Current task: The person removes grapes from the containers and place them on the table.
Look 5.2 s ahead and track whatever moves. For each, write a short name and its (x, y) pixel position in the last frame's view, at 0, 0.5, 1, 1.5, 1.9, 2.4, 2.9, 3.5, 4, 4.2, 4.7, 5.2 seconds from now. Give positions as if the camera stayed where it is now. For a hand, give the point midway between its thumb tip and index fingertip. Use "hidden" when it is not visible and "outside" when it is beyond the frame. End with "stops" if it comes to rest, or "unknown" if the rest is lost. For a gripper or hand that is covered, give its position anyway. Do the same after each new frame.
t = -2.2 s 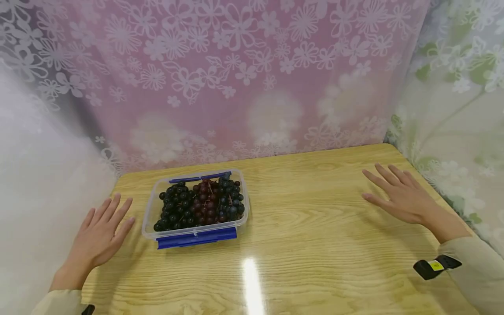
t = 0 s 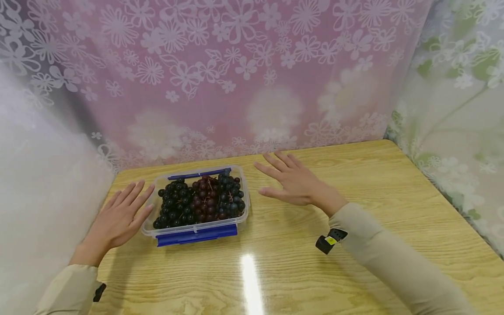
right hand: (264, 177) (246, 183) (236, 188) (233, 193) (233, 198) (233, 201) (232, 204) (234, 206) (236, 210) (238, 210) (239, 211) (240, 207)

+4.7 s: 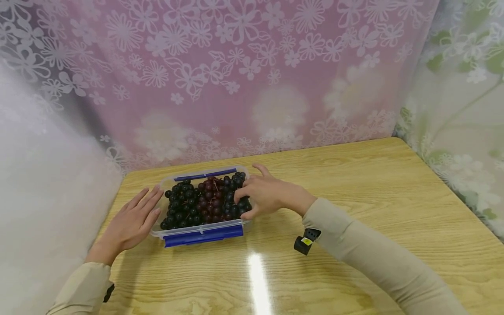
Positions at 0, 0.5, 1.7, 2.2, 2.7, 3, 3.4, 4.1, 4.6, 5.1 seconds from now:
blue-black grape bunch: (238, 197) (237, 197) (265, 180) (268, 193) (266, 200) (268, 201) (268, 201) (272, 197) stops
right hand: (244, 212) (245, 208) (272, 188) (274, 202) (270, 213) (269, 210) (269, 210) (267, 192) (248, 182) (226, 184)

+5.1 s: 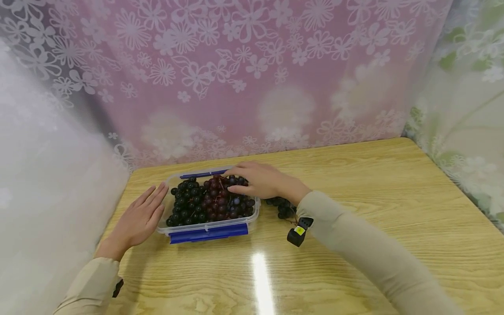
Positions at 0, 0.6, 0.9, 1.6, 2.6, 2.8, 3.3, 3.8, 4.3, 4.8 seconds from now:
dark red grape bunch: (217, 199) (217, 199) (217, 199) (217, 203) (216, 201) (216, 201) (217, 195) (222, 179) (246, 166) (288, 160)
right hand: (231, 183) (213, 191) (215, 190) (216, 194) (221, 195) (223, 194) (222, 187) (227, 172) (251, 155) (293, 152)

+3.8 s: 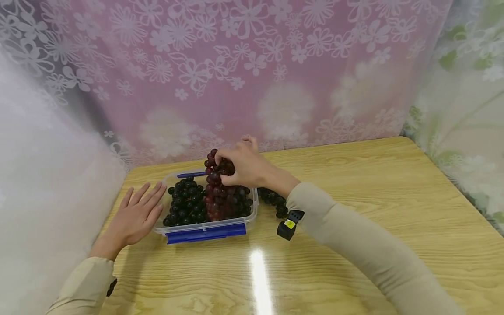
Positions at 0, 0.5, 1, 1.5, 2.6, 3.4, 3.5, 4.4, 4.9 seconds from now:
dark red grape bunch: (220, 179) (245, 166) (287, 160) (325, 187) (293, 195) (292, 200) stops
right hand: (225, 171) (250, 154) (293, 151) (328, 175) (290, 185) (297, 185) (296, 184) (294, 171) (291, 166)

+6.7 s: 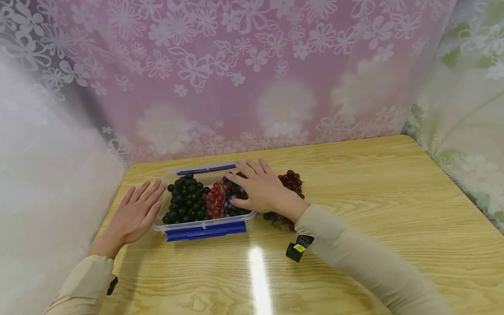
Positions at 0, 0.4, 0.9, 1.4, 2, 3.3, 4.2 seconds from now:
purple grape bunch: (235, 195) (235, 195) (235, 195) (233, 194) (233, 193) (231, 186) (249, 160)

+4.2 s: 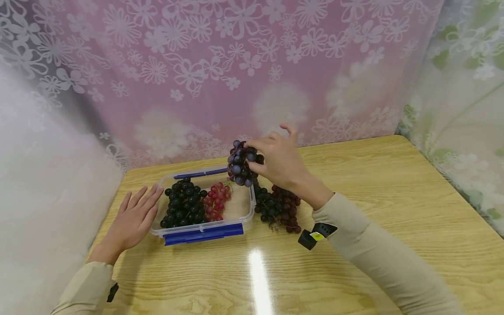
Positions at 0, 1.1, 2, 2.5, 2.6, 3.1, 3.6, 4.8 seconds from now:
purple grape bunch: (244, 163) (311, 179) (308, 195) stops
right hand: (252, 153) (320, 173) (317, 194) (320, 194) (320, 195) (320, 176) (318, 168) unknown

